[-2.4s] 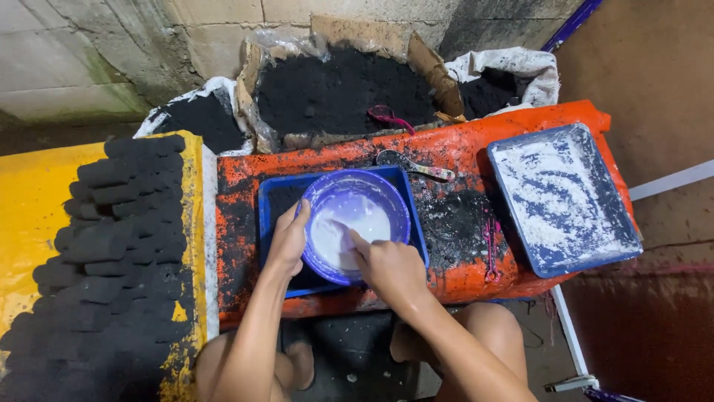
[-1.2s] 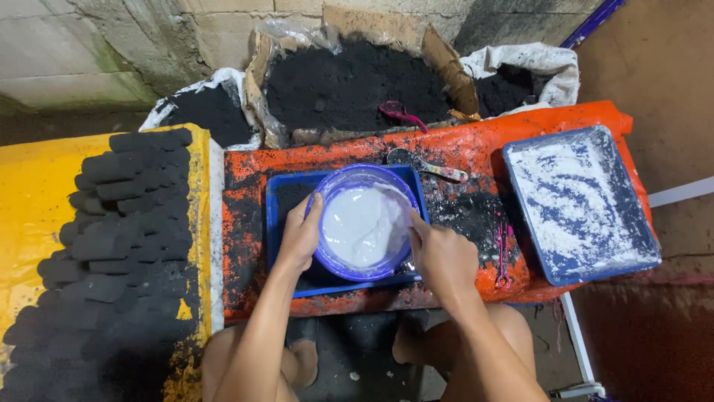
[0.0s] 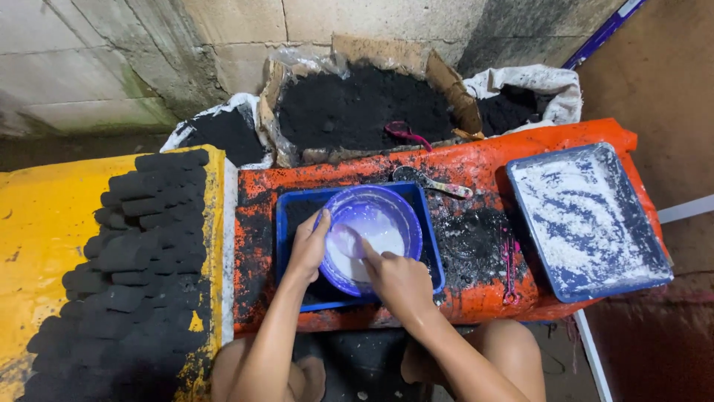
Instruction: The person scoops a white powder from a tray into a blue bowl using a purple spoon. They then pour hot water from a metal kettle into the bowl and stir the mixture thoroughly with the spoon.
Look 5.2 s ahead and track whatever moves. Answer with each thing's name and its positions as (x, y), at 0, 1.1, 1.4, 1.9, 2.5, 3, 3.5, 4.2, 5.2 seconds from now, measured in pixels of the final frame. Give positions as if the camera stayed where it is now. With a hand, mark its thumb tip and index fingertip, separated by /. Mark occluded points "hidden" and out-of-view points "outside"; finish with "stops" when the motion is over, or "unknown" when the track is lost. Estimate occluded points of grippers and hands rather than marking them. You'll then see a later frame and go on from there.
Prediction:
purple plastic spoon: (355, 239) (388, 254) (396, 232) (389, 256) (363, 247) (392, 217) (382, 257) (402, 241) (388, 256)
right hand: (368, 264)/(363, 249) (406, 282)/(400, 277) (399, 248)/(399, 238) (408, 277)/(402, 272) (380, 271)/(375, 266) (414, 238)/(398, 221) (398, 279)/(394, 278) (413, 261)/(411, 251) (399, 279)/(399, 273)

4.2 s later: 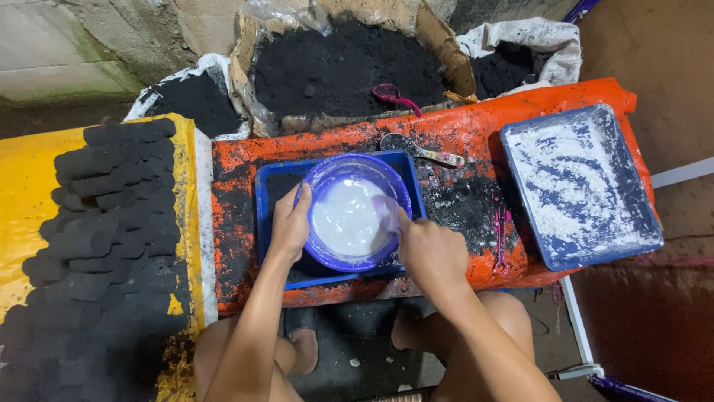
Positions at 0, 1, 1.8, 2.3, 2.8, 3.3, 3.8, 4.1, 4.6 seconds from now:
purple plastic spoon: (389, 214) (375, 231) (381, 226) (364, 200) (378, 231) (353, 203) (381, 217) (377, 195) (354, 227)
right hand: (401, 235)/(399, 224) (386, 254)/(387, 248) (394, 246)/(395, 242) (369, 217)/(370, 208) (395, 246)/(394, 244) (365, 222)/(363, 211) (400, 234)/(395, 227) (386, 214)/(388, 207) (371, 247)/(371, 241)

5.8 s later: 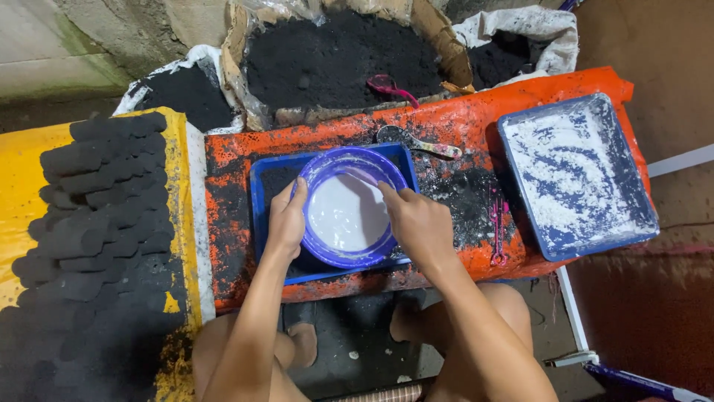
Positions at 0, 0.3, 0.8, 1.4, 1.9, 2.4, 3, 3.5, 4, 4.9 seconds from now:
purple plastic spoon: (374, 182) (343, 200) (353, 195) (343, 193) (335, 203) (333, 210) (333, 218) (340, 222) (342, 224) (336, 202)
right hand: (393, 202)/(380, 188) (370, 217)/(355, 214) (379, 208)/(363, 207) (371, 210)/(354, 206) (363, 215)/(347, 214) (361, 223)/(344, 222) (365, 231)/(347, 231) (366, 231)/(353, 233) (367, 232)/(351, 233) (363, 224)/(347, 220)

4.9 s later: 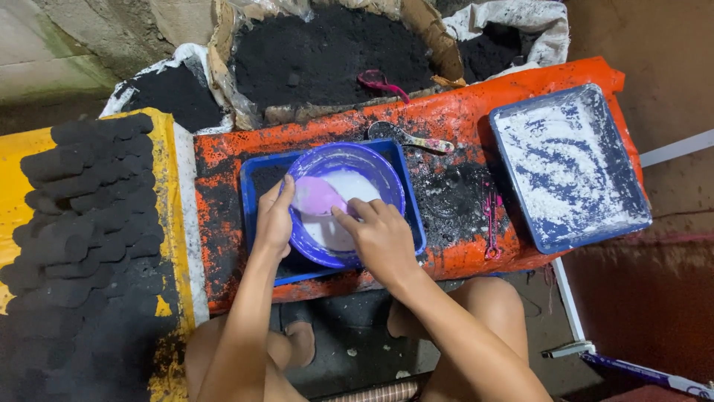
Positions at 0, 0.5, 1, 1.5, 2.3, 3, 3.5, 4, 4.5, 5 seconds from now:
purple plastic spoon: (326, 200) (365, 175) (347, 183) (345, 183) (341, 187) (333, 177) (333, 186) (335, 185) (321, 196) (357, 182)
right hand: (354, 221)/(337, 218) (386, 200)/(370, 191) (366, 205)/(358, 194) (360, 203)/(359, 186) (357, 205)/(353, 192) (354, 203)/(343, 187) (354, 206)/(342, 192) (358, 208)/(344, 194) (350, 219)/(333, 206) (373, 201)/(363, 188)

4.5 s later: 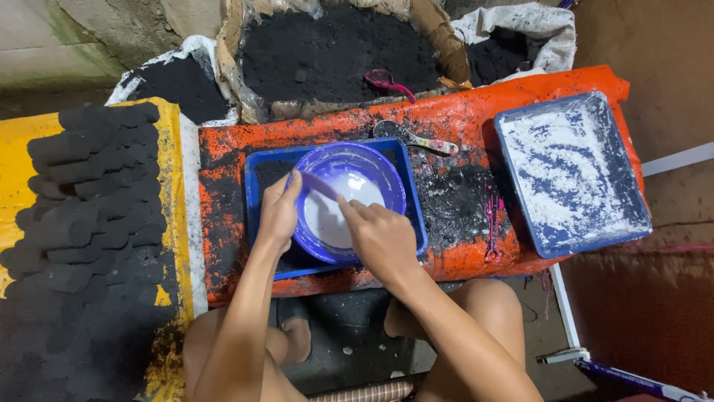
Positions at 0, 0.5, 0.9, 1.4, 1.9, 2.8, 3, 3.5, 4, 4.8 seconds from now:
purple plastic spoon: (327, 191) (363, 178) (339, 225) (382, 190) (365, 173) (354, 222) (336, 215) (380, 182) (362, 218) (337, 218)
left hand: (298, 168)/(318, 166) (294, 168)/(312, 165) (287, 165)/(307, 163) (293, 166)/(312, 163) (295, 169)/(313, 168) (288, 170)/(302, 167) (296, 170)/(312, 170) (301, 172)/(316, 170) (292, 169)/(304, 163) (301, 173)/(317, 171)
right hand: (355, 215)/(338, 202) (378, 198)/(368, 185) (366, 241)/(356, 236) (395, 208)/(393, 205) (385, 199)/(374, 187) (365, 243)/(357, 234) (353, 236)/(347, 226) (390, 198)/(386, 193) (377, 235)/(374, 233) (356, 231)/(353, 226)

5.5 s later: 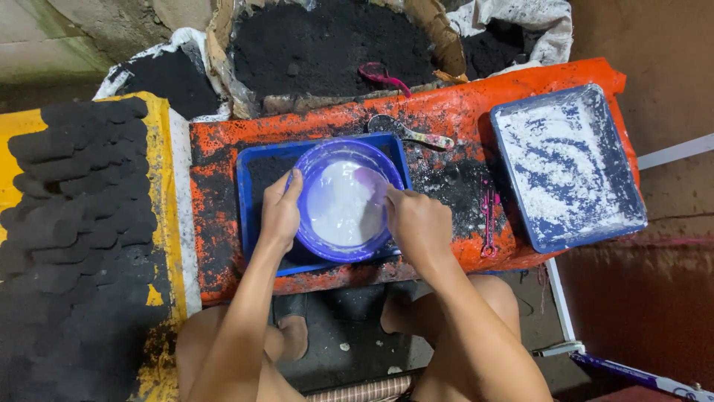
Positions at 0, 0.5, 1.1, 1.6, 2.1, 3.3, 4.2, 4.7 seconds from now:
purple plastic spoon: (380, 190) (335, 226) (381, 192) (327, 212) (377, 202) (374, 221) (328, 205) (374, 211)
left hand: (298, 167)/(317, 163) (297, 167)/(316, 164) (297, 166)/(314, 162) (289, 167)/(305, 164) (290, 163)/(311, 163) (278, 162)/(300, 161) (286, 165)/(307, 165) (281, 163)/(302, 162)
right hand: (391, 205)/(387, 202) (356, 239)/(354, 233) (392, 210)/(393, 203) (345, 228)/(342, 219) (387, 223)/(388, 213) (399, 238)/(393, 226) (354, 228)/(344, 216) (387, 229)/(385, 221)

